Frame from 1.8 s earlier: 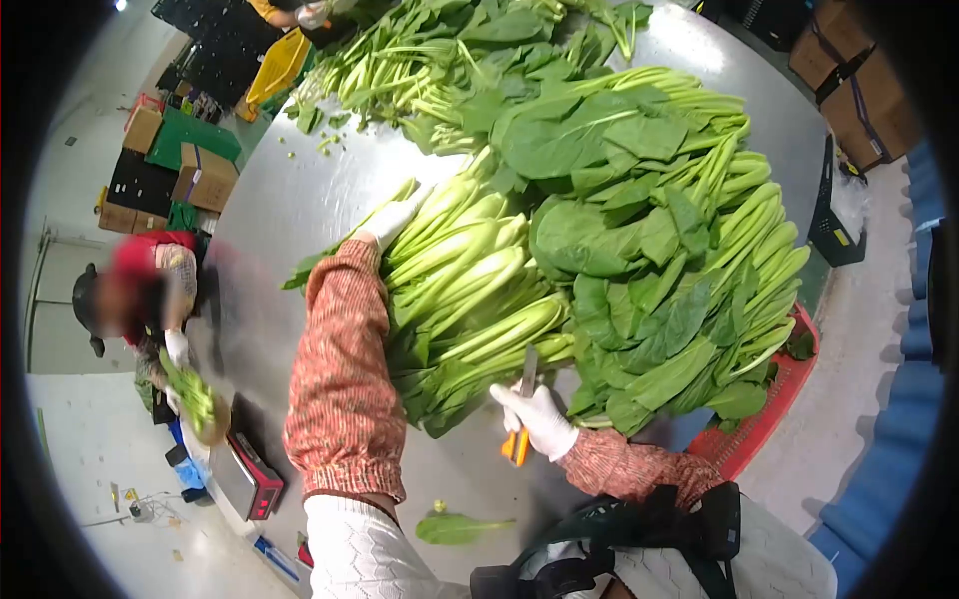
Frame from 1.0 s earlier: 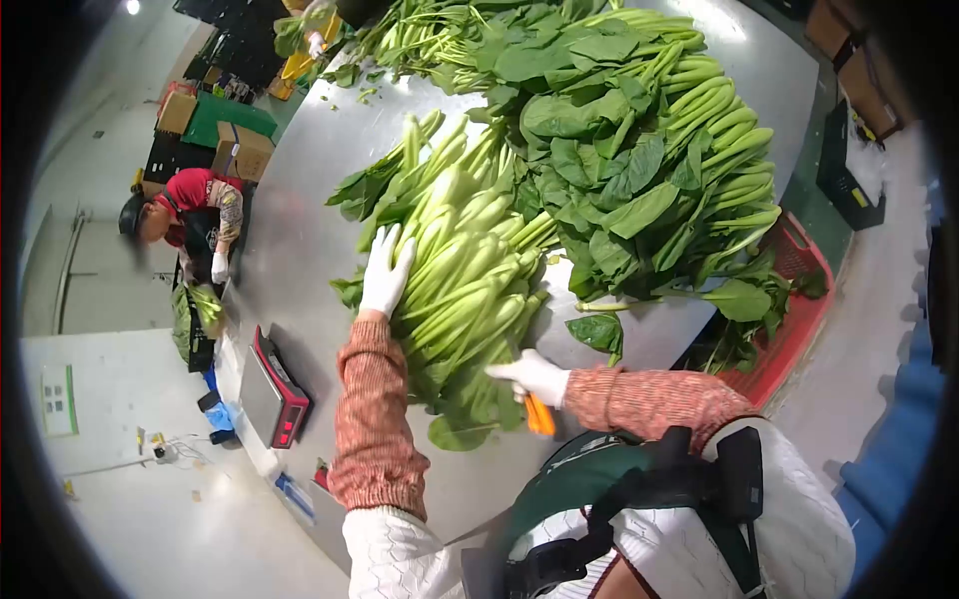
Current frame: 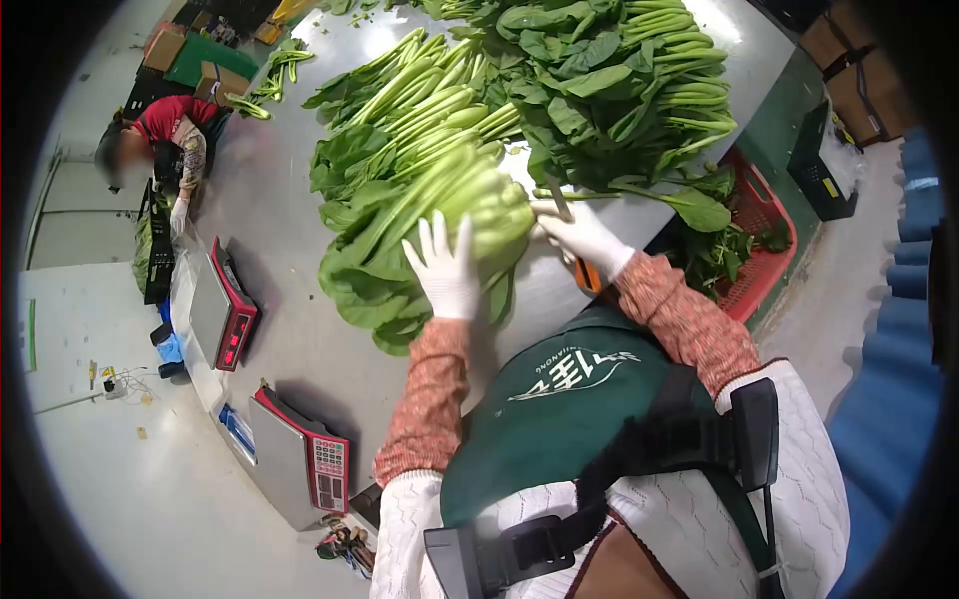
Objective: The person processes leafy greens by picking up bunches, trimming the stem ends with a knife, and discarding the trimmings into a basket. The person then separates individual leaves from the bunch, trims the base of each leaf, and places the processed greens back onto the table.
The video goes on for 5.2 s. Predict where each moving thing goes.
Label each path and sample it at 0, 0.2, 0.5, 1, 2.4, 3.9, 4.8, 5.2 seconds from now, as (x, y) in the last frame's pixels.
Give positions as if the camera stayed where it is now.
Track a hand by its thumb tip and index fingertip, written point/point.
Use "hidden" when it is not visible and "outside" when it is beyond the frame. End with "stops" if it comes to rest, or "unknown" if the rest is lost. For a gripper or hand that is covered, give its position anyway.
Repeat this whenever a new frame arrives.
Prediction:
orange-handled knife: (574, 243) (587, 238) (578, 256) (558, 285) (583, 285) (539, 234) (621, 234) (549, 209)
bunch of leafy greens: hidden (439, 285) (450, 291) (519, 306) (535, 293) (492, 314) (393, 347) (348, 343)
left hand: (467, 257)/(466, 216) (490, 272)/(487, 236) (459, 285)/(435, 248) (521, 304)/(514, 266) (554, 296)/(541, 270) (490, 299)/(494, 266) (371, 333)/(352, 290) (382, 328)/(361, 309)
right hand: (543, 222)/(534, 214) (558, 225)/(550, 220) (572, 258)/(561, 244) (568, 280)/(544, 240) (587, 276)/(573, 227) (516, 262)/(523, 256) (624, 232)/(616, 225) (523, 231)/(533, 223)

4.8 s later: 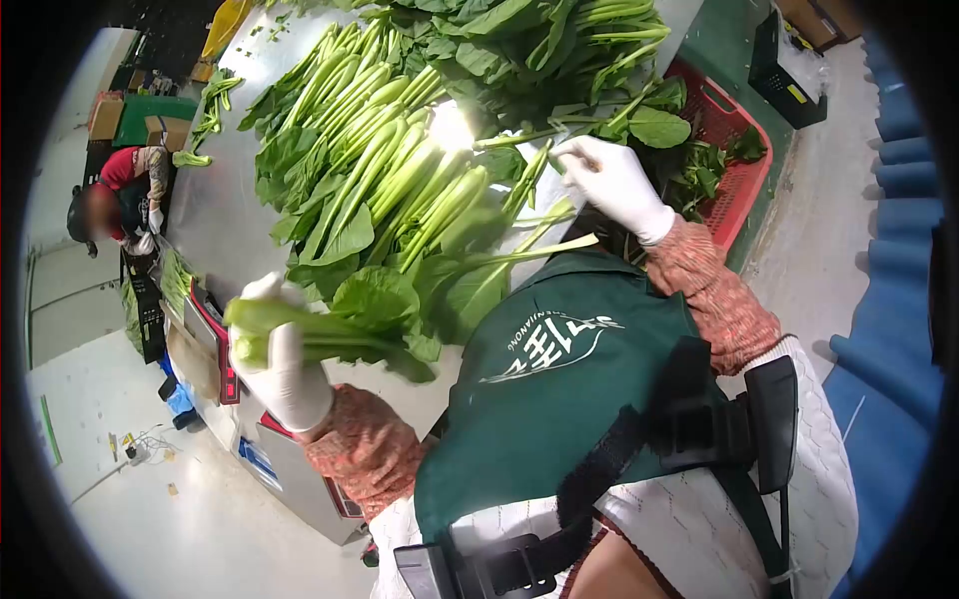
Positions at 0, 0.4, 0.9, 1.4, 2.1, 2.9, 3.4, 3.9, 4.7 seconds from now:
orange-handled knife: (563, 162) (482, 156) (495, 211) (607, 153) (476, 155) (432, 115) (491, 177) (420, 144) (762, 76)
bunch of leafy greens: (322, 329) (282, 340) (424, 237) (223, 360) (288, 336) (321, 319) (329, 310) (323, 334) (283, 342)
long-stalked green leaf: hidden hidden hidden hidden hidden hidden (360, 277) (387, 210) (707, 117)
left hand: (293, 319)/(273, 281) (320, 314)/(296, 300) (437, 233)/(407, 206) (176, 408)/(160, 365) (213, 369)/(203, 337) (228, 279)/(239, 262) (237, 318)/(249, 299) (239, 309)/(255, 283) (213, 363)/(215, 341)
right hand: (566, 159)/(556, 154) (459, 184)/(471, 175) (506, 205)/(469, 161) (579, 132)/(568, 131) (435, 174)/(425, 174) (409, 136)/(432, 132) (464, 200)/(456, 180) (372, 176)/(384, 179) (716, 89)/(713, 72)

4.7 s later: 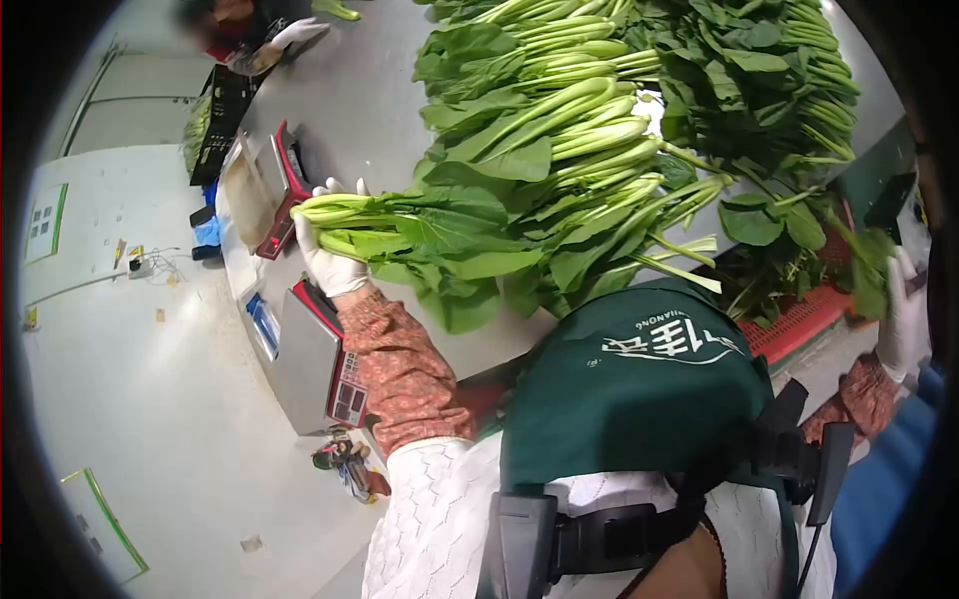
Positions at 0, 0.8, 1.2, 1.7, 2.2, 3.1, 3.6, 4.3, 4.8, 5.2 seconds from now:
orange-handled knife: (913, 270) (753, 198) (683, 177) (697, 164) (707, 127) (672, 102) (753, 188) (830, 282) (733, 251) (774, 275)
bunch of leafy greens: (412, 237) (413, 254) (408, 224) (320, 79) (356, 61) hidden hidden hidden hidden hidden
bunch of leafy greens: hidden hidden hidden hidden (523, 151) (542, 145) (679, 219) (620, 219) (552, 248) (461, 260)
loose broad green leaves: hidden hidden hidden hidden hidden hidden hidden (655, 135) (640, 190) (691, 185)
left hand: (293, 217)/(307, 195) (300, 233)/(310, 212) (294, 233)/(312, 201) (259, 137)/(286, 129) (325, 163)/(334, 156) (592, 125)/(572, 89) (729, 231)/(728, 176) (736, 245)/(752, 209) (592, 233)/(597, 223) (505, 231)/(489, 220)
right hand: (884, 254)/(887, 238) (722, 198)/(711, 208) (649, 181)/(647, 190) (671, 162)/(664, 173) (687, 131)/(677, 126) (655, 101)/(650, 90) (745, 190)/(742, 188) (797, 275)/(791, 259) (705, 259)/(721, 208) (730, 267)/(740, 255)

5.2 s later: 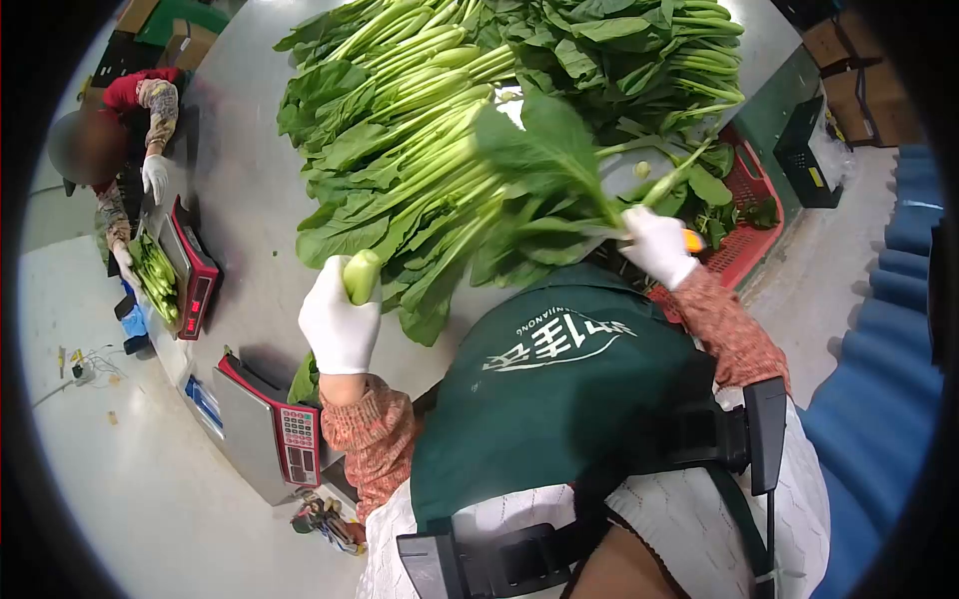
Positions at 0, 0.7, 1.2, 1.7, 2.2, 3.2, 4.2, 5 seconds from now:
orange-handled knife: (674, 235) (562, 157) (555, 107) (599, 157) (592, 181) (729, 183) (579, 168) (515, 118)
bunch of leafy greens: (345, 307) (377, 281) (358, 294) (412, 254) (455, 220) (301, 238) (326, 275) (236, 146)
loose broad green leaves: (557, 172) (736, 228) (736, 228) (736, 228) (736, 228) hidden hidden hidden
long-stalked green leaf: hidden hidden hidden hidden hidden (587, 255) (721, 213) (721, 213)
left hand: (370, 272)/(353, 264) (400, 256)/(391, 251) (388, 260)/(365, 239) (501, 233)/(485, 179) (503, 233)/(478, 179) (263, 203)/(232, 176) (228, 273)/(239, 261) (447, 186)/(427, 123)
right hand: (625, 240)/(632, 225) (561, 150)/(549, 129) (505, 118)/(509, 119) (541, 167)/(539, 177) (582, 179)/(561, 140) (695, 161)/(694, 145) (560, 174)/(553, 147) (475, 154)/(474, 134)

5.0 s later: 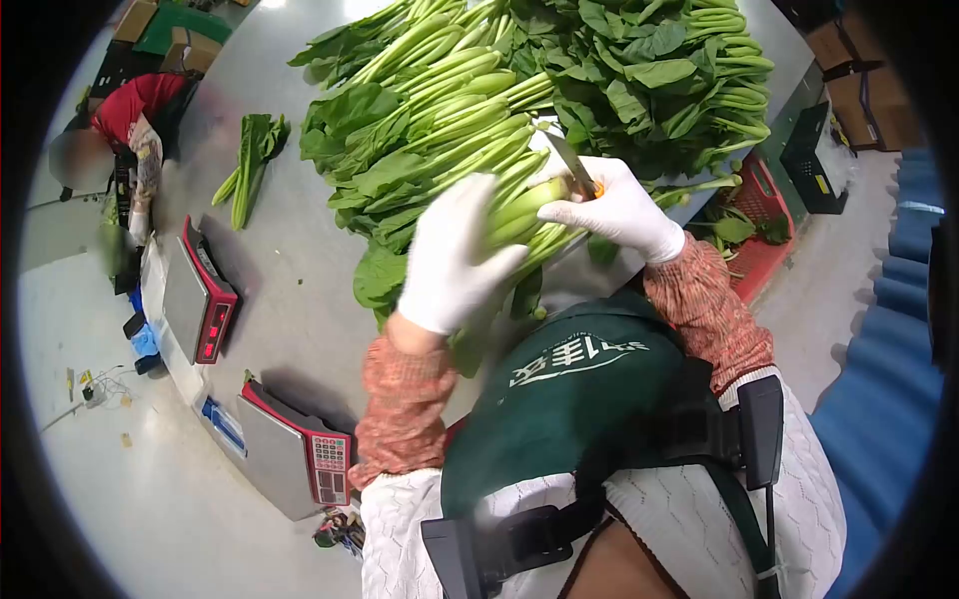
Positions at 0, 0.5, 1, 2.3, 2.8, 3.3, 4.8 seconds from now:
orange-handled knife: (581, 177) (632, 235) (686, 234) (703, 211) (786, 267) (637, 237) (607, 279)
bunch of leafy greens: (502, 225) (547, 253) (555, 260) (493, 243) (514, 282) (542, 303) (395, 251)
long-stalked green leaf: hidden hidden hidden (591, 220) (645, 263) hidden hidden
left hand: (510, 241)/(493, 178) (577, 273)/(562, 221) (604, 274)/(591, 234) (380, 296)/(394, 209) (419, 271)/(422, 211) (474, 315)/(467, 238) (281, 291)/(289, 244)
right hand: (543, 214)/(537, 187) (631, 232)/(619, 191) (652, 261)/(627, 214) (668, 202)/(642, 187) (734, 252)/(721, 238) (599, 282)/(583, 265) (604, 292)/(586, 251)

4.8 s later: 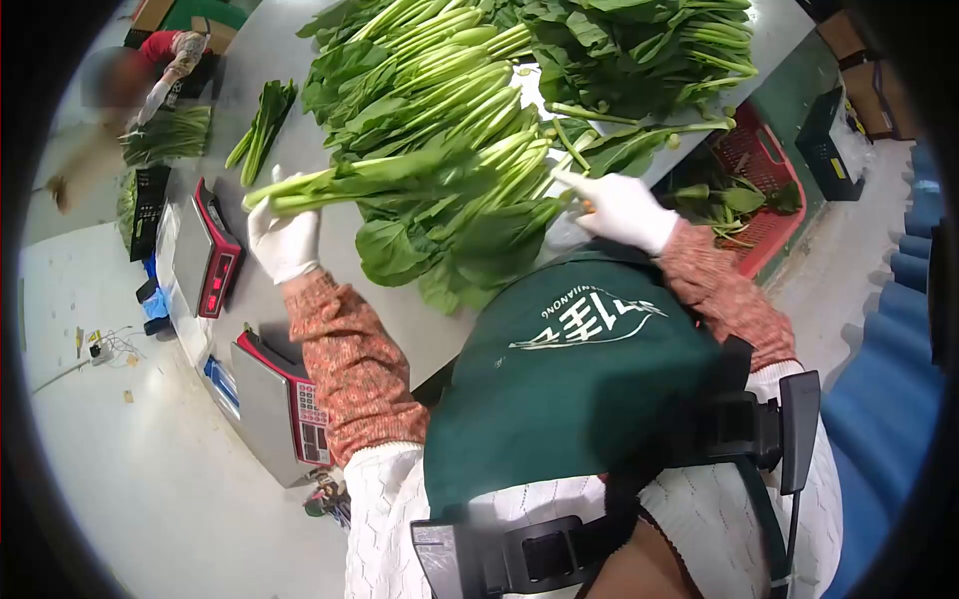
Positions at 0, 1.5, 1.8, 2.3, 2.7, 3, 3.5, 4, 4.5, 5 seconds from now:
orange-handled knife: (584, 204) (551, 143) (582, 118) (608, 166) (685, 158) (615, 161) (687, 139) (537, 152) (573, 169) (618, 127)
bunch of leafy greens: (375, 180) (301, 256) (333, 249) (522, 184) (534, 189) (540, 190) (327, 218) (474, 213) (497, 185) (508, 197)
left hand: (262, 203)/(277, 169) (318, 224)/(307, 219) (360, 223)/(351, 212) (516, 193)/(516, 151) (536, 186)/(536, 153) (553, 197)/(543, 157) (359, 201)/(350, 190) (471, 209)/(461, 176) (507, 186)/(485, 156) (526, 193)/(522, 160)
right hand: (582, 217)/(561, 174) (538, 155)/(545, 144) (540, 135)/(545, 133) (595, 155)/(586, 128) (661, 142)/(652, 144) (578, 164)/(572, 156) (648, 130)/(619, 101) (511, 181)/(522, 166) (572, 164)/(559, 125) (575, 156)/(545, 123)

